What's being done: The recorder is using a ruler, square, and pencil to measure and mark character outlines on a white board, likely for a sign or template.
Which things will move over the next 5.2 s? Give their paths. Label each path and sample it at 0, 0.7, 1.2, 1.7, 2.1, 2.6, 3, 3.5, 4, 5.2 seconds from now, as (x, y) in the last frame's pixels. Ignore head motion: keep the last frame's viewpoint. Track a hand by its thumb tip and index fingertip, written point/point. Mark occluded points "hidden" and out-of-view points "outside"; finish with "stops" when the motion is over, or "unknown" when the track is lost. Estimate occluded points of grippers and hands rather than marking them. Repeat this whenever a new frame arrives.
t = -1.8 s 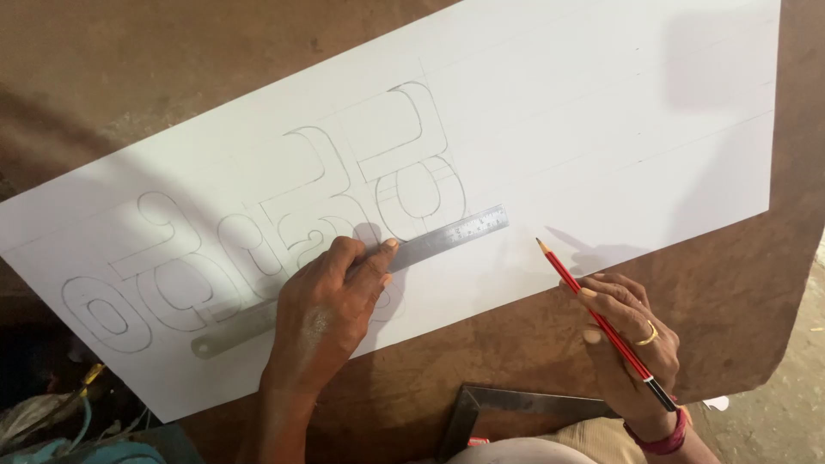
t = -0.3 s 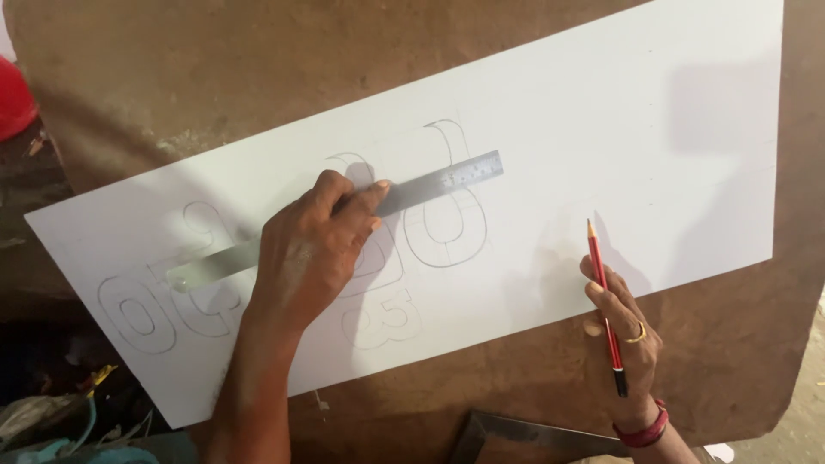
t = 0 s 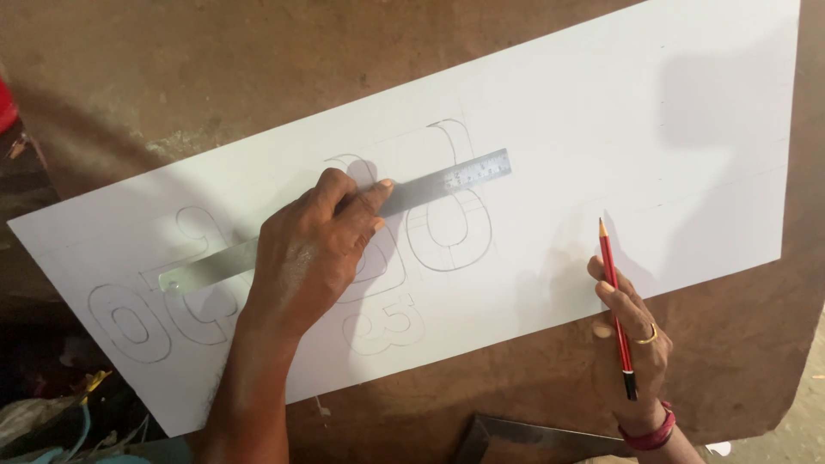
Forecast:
steel ruler: (338, 220) (340, 238) (341, 243) (346, 263) (362, 260) (362, 274) (360, 275) stops
red pencil: (617, 309) (612, 302) (618, 269) (610, 182) (642, 179) (639, 195) (634, 192) (636, 190) (635, 191) (631, 196)
left hand: (384, 224)/(387, 188) (384, 239)/(387, 204) (387, 245)/(391, 210) (388, 264)/(391, 229) (391, 266)/(394, 231) (394, 282)/(396, 242) (393, 283)/(395, 245) (390, 285)/(401, 244) stops
right hand: (595, 323)/(600, 283) (590, 318)/(598, 278) (597, 299)/(609, 258) (592, 217)/(614, 155) (614, 153)/(627, 154) (611, 182)/(620, 160) (605, 185)/(614, 164) (607, 179)/(615, 159) (605, 184)/(620, 149) (603, 193)/(609, 162)

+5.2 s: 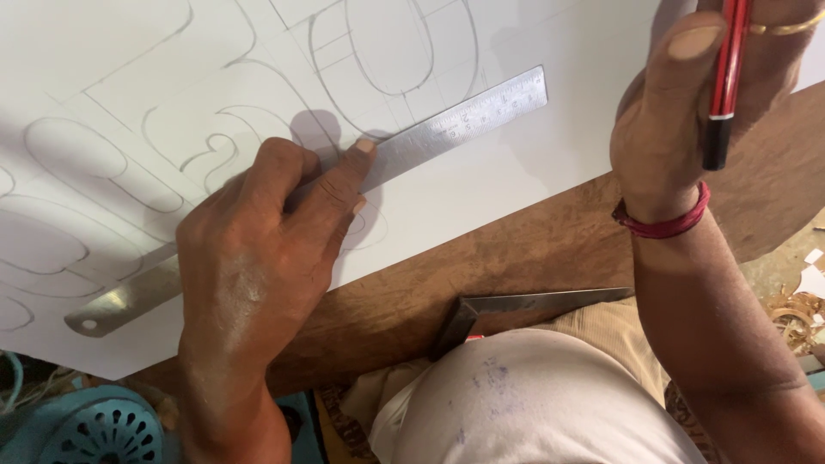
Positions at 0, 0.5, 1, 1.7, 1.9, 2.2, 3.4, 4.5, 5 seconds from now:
steel ruler: (311, 204) (310, 204) (321, 204) (272, 139) (266, 136) (262, 150) (263, 128) (278, 139) (282, 136)
red pencil: (731, 44) (735, 41) (729, 45) (725, 32) (726, 15) (668, 45) (707, 117) (649, 150) (651, 148)
left hand: (360, 201)/(369, 148) (357, 196)/(370, 144) (370, 194)/(380, 157) (352, 149)/(342, 75) (348, 146)/(336, 78) (335, 153)/(331, 85) (304, 157)/(301, 82) (338, 140)/(333, 88) (343, 141)/(340, 88)
right hand: (688, 40)/outside (697, 25)/(696, 3) (691, 62)/outside (672, 99)/outside (668, 103)/outside (609, 131)/(670, 29) (667, 157)/(726, 62) (578, 203)/(629, 138) (577, 201)/(629, 139)

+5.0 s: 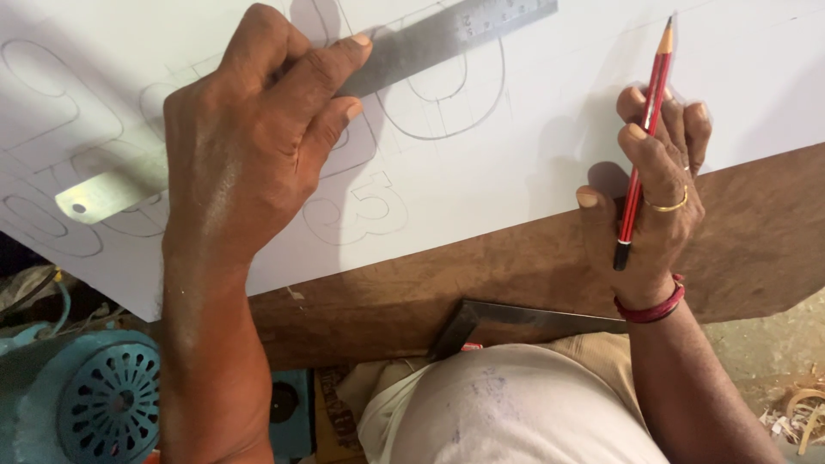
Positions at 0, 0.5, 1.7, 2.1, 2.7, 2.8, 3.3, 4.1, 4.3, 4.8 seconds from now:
steel ruler: (309, 98) (317, 98) (290, 119) (287, 113) (288, 81) (287, 74) (290, 61) (283, 39) (282, 40) (276, 44)
red pencil: (646, 142) (642, 144) (579, 169) (573, 153) (596, 139) (595, 145) (594, 150) (594, 157) stops
left hand: (362, 111)/(362, 58) (369, 105)/(367, 50) (354, 121)/(339, 59) (355, 114)/(339, 51) (360, 86)/(355, 23) (364, 79)/(359, 15) (368, 73)/(372, 10) (372, 51)/outside (370, 50)/outside (366, 55)/outside
right hand: (576, 192)/(626, 132) (574, 195)/(622, 133) (505, 225)/(562, 149) (492, 210)/(559, 126) (510, 204)/(588, 113) (509, 209)/(586, 119) (508, 210)/(585, 122) (515, 206)/(582, 128) stops

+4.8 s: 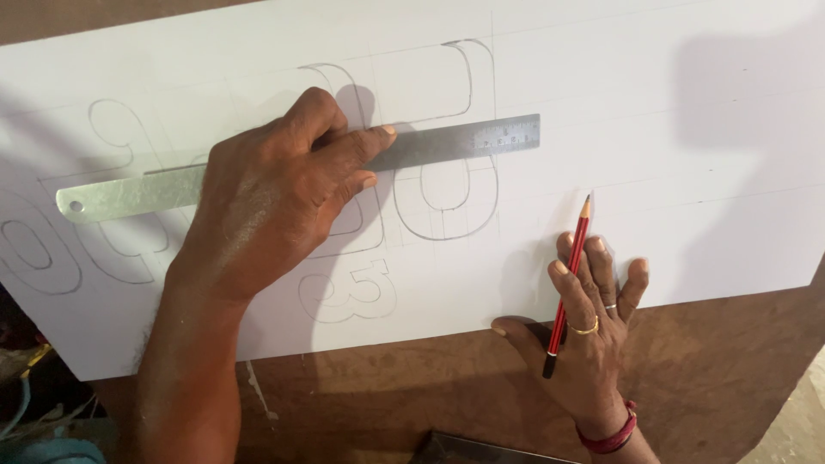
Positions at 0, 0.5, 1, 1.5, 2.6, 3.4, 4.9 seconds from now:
steel ruler: (300, 168) (345, 227) (402, 338) (406, 351) (433, 343) (518, 348) (508, 373)
red pencil: (569, 286) (611, 280) (595, 256) (599, 265) (598, 273) stops
dark metal try square: (477, 451) (477, 451) (477, 451) (477, 451) (477, 451) (501, 459) (371, 276)
left hand: (374, 182)/(385, 140) (393, 230)/(399, 195) (416, 341)/(431, 316) (430, 349)/(446, 320) (480, 353)/(504, 325) (455, 449)/(458, 409) (318, 259)/(295, 210)
right hand: (495, 319)/(553, 262) (512, 310)/(596, 251) (506, 281)/(594, 209) (520, 291)/(589, 245) (535, 303)/(584, 253) (533, 301)/(588, 249) (528, 302)/(589, 248)

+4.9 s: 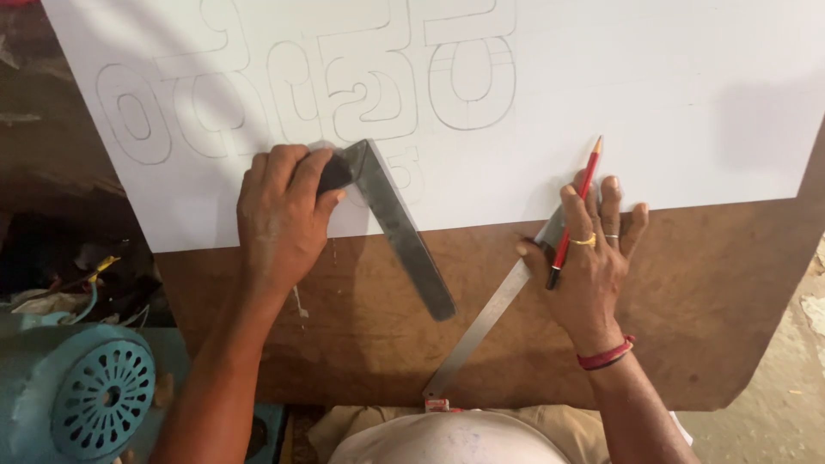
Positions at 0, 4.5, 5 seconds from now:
steel ruler: (500, 299) (428, 371) (428, 371)
red pencil: (575, 213) (587, 236) (590, 237)
right hand: (519, 241)/(569, 189) (542, 249)/(569, 219) (542, 248)/(570, 220)

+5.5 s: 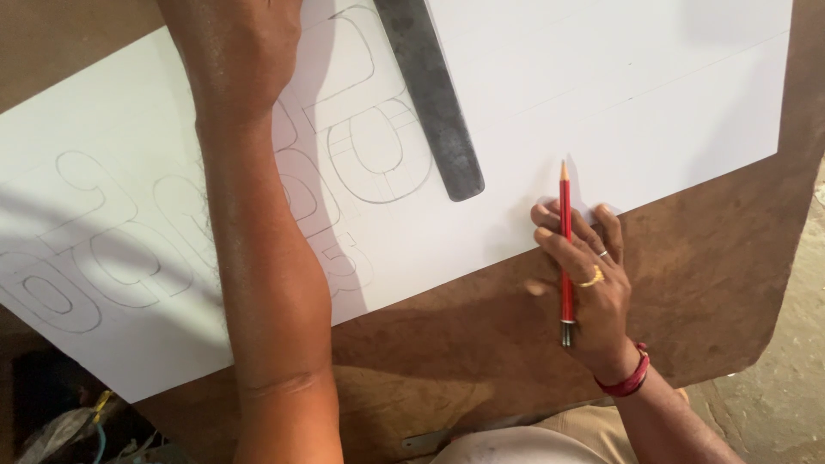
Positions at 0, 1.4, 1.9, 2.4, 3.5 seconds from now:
red pencil: (566, 254) (610, 244) (571, 255) (513, 196) (517, 182)
dark metal try square: (414, 54) hidden hidden (419, 16) outside
right hand: (518, 278)/(537, 232) (584, 240)/(603, 219) (548, 258)/(560, 241) (484, 217)/(481, 196) (487, 205)/(486, 184)

